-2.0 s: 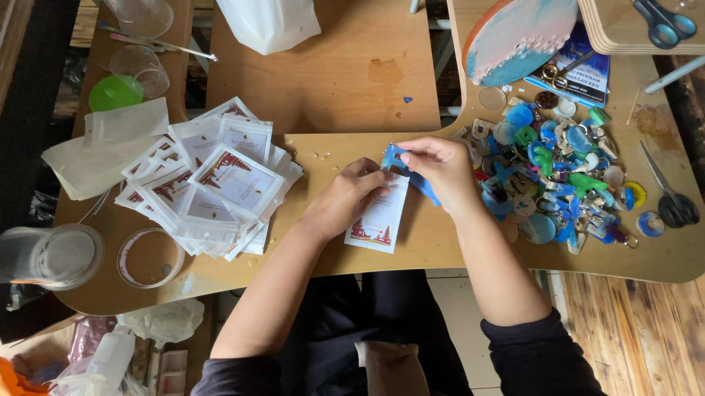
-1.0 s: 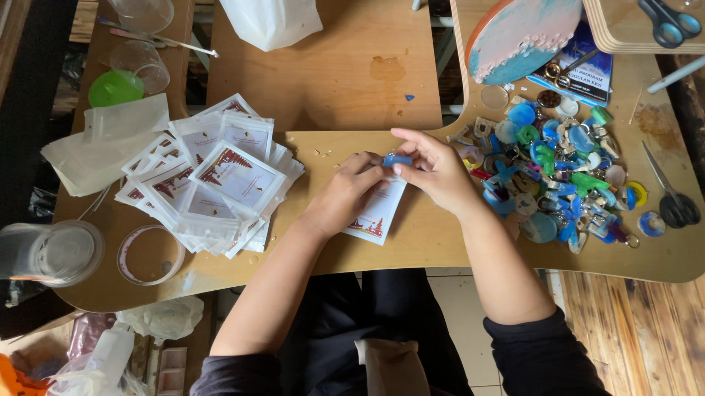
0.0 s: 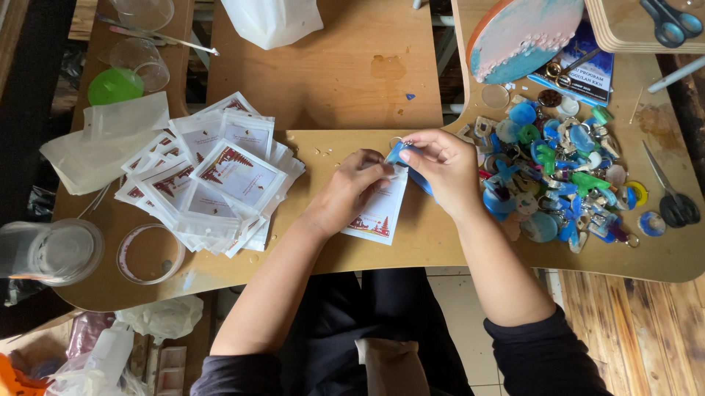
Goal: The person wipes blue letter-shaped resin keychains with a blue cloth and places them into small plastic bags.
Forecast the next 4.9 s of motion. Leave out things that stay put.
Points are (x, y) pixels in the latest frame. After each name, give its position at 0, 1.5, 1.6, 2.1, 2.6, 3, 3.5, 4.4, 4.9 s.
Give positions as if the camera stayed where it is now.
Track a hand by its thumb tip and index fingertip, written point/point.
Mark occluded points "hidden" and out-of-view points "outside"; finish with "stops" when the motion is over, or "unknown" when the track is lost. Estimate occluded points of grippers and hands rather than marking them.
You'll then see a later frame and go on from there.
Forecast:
small printed plastic bag: (377, 206) (381, 211) (380, 209) (369, 192) (370, 193) (368, 192) (385, 180) (391, 183) (390, 186)
blue letter F keychain: (398, 154) (393, 164) (397, 164) (389, 159) (386, 164) (383, 166) (384, 152) (395, 168) (394, 176)
left hand: (387, 184)/(391, 178) (392, 191)/(401, 177) (391, 189)/(399, 172) (349, 141)/(381, 152) (353, 152)/(405, 189) (359, 152)/(403, 165) (372, 135)/(401, 138) (375, 144)/(402, 150) (375, 146)/(404, 152)
right hand: (400, 154)/(405, 138) (393, 167)/(386, 163) (390, 174)/(383, 167) (388, 158)/(385, 145) (385, 167)/(382, 155) (383, 162)/(379, 148) (387, 143)/(387, 140) (399, 156)/(393, 155) (397, 158)/(393, 145)

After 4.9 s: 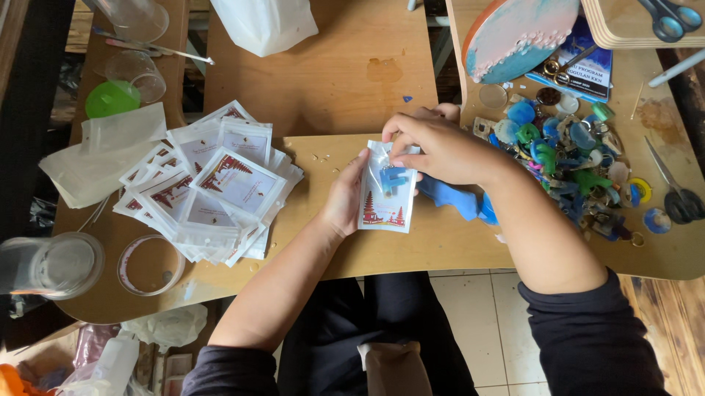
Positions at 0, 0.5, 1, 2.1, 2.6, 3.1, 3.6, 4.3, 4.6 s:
small printed plastic bag: (389, 188) (388, 187) (389, 182) (387, 179) (389, 183) (398, 155) stops
blue letter F keychain: (392, 178) (393, 188) (392, 183) (388, 181) (389, 185) (401, 158) (400, 159) (395, 162) (394, 164)
left hand: (372, 148)/(401, 154) (374, 146)/(399, 157) (370, 144)/(396, 155) (366, 145)/(387, 151) (374, 149)/(396, 161) (405, 188)/(405, 172) (400, 180)/(400, 168) stops
right hand: (395, 160)/(390, 148) (395, 168)/(386, 148) (395, 150)/(394, 140) (401, 175)/(392, 139) (408, 170)/(412, 167) (416, 146)/(424, 135) (417, 142)/(420, 132) stops

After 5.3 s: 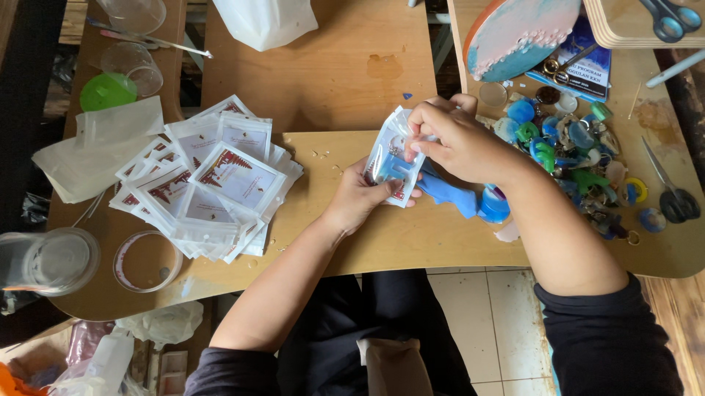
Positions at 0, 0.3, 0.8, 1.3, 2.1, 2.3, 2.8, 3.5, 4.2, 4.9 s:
small printed plastic bag: (398, 157) (399, 150) (400, 147) (400, 141) (384, 161) (379, 167) stops
blue letter F keychain: (394, 166) (395, 162) (397, 159) (397, 157) (387, 171) (380, 177) stops
left hand: (406, 183)/(406, 166) (384, 157)/(408, 155) (383, 158)/(406, 152) (378, 154)/(408, 149) (376, 142)/(384, 137) (379, 144)/(379, 141) (386, 149)/(380, 148) (379, 148)/(373, 152) (363, 147)/(371, 149) (358, 145)/(370, 151)
right hand: (415, 146)/(418, 137) (414, 139)/(416, 131) (414, 137)/(408, 128) (405, 121)/(409, 89) (402, 130)/(406, 131) (393, 140)/(397, 139) (381, 148)/(385, 145) (380, 149)/(380, 147) (388, 140)/(386, 141) (402, 136)/(394, 142)

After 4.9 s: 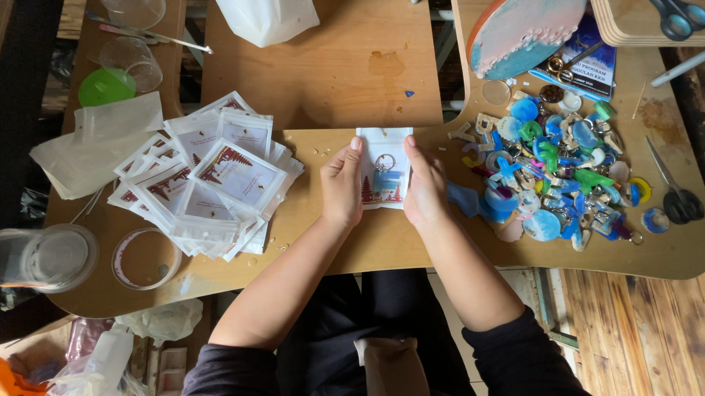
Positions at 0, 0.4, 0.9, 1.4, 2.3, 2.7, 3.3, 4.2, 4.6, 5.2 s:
small printed plastic bag: (384, 168) (383, 169) (386, 170) (381, 168) (392, 159) (387, 152) (390, 158) (292, 165) (263, 167) (254, 171)
blue letter F keychain: (386, 178) (384, 178) (388, 179) (384, 176) (394, 168) (389, 162) (392, 165) (294, 170) (266, 172) (261, 175)
small printed plastic bag: (238, 175) (238, 175) (238, 175) (238, 175) (238, 175) (238, 175) (238, 175) (174, 191) (151, 193) (170, 191)
pile of printed plastic bags: (202, 180) (202, 180) (202, 180) (202, 180) (202, 180) (202, 180) (202, 180) (163, 180) (151, 182) (155, 178)
left hand: (359, 143)/(371, 149) (360, 138)/(368, 145) (365, 135)/(368, 143) (361, 134)/(365, 142) (387, 168)/(381, 162) (382, 161)/(376, 157) (346, 173)/(330, 150) (247, 201)/(247, 190) (229, 203)/(229, 192) (198, 193)/(176, 178)
right hand: (404, 134)/(396, 140) (400, 138)/(396, 140) (408, 140)/(406, 142) (409, 142)/(405, 140) (418, 132)/(415, 128) (398, 147)/(401, 138) (402, 154)/(405, 139) (298, 178)/(303, 149) (272, 178)/(274, 153) (264, 184)/(262, 159)

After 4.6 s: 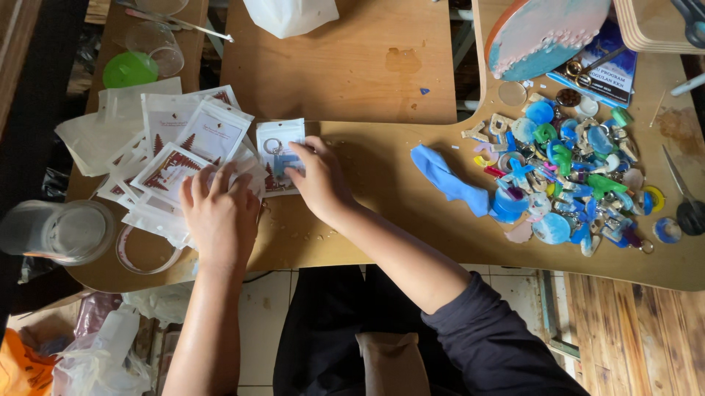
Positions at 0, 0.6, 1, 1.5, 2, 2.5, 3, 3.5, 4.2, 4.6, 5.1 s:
small printed plastic bag: (174, 176) (194, 174) (194, 163) (192, 167) (202, 138) (175, 169) (176, 167) (157, 155) (344, 173) (348, 198) (309, 180)
pile of printed plastic bags: (174, 165) (179, 161) (183, 165) (184, 173) (183, 183) (190, 180) (194, 178) (198, 173) stops
left hand: (245, 191)/(246, 180) (217, 179)/(197, 163) (205, 187)/(161, 155) (180, 185)/(165, 154) (175, 123)/(184, 98) (147, 166)/(145, 138) (145, 169)/(143, 141) (122, 147)/(115, 122) (316, 178)/(307, 153) (331, 194)/(330, 168) (294, 193)/(290, 185)
right hand: (288, 170)/(291, 145) (279, 175)/(279, 150) (280, 172)/(279, 147) (242, 177)/(229, 155) (232, 211)/(206, 189) (232, 230)/(198, 217) (260, 220)/(235, 218) (313, 169)/(290, 148) (382, 175)/(382, 161) (371, 172)/(358, 162) (495, 170)/(490, 162)

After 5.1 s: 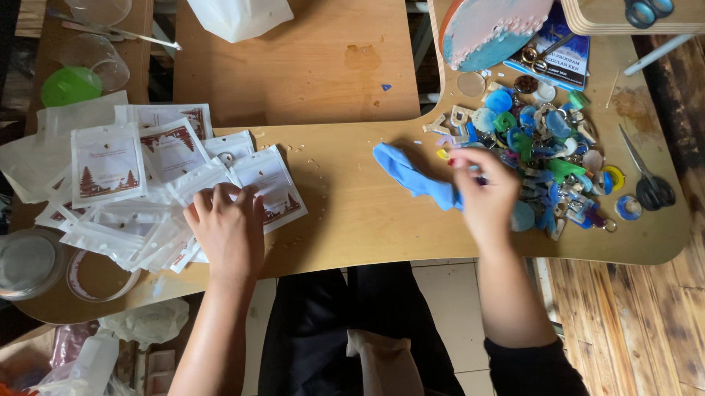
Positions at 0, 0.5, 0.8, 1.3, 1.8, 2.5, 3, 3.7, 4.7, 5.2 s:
blue and cream letter E keychain: hidden hidden hidden hidden (520, 140) (439, 165) (375, 179) (366, 162) (359, 161) (356, 163)
blue cloth: (414, 176) (414, 176) (414, 176) (414, 176) (414, 176) (414, 176) (414, 176) hidden (398, 176) (388, 192)
left hand: (255, 202)/(250, 194) (261, 190)/(263, 182) (244, 190)/(253, 182) (244, 192)/(254, 180) (244, 191)/(255, 179) (379, 189)/(378, 162) (372, 185)/(382, 175) (344, 159)/(367, 152) (346, 154)/(366, 153) (377, 180)/(370, 158)
right hand: (453, 162)/(446, 155) (535, 133)/(534, 125) (505, 144)/(498, 139) (508, 139)/(505, 136) (527, 127)/(531, 122) (492, 136)/(492, 126) (403, 136)/(397, 130) (377, 164)/(376, 157) (396, 167)/(398, 147) (378, 167)/(386, 153)

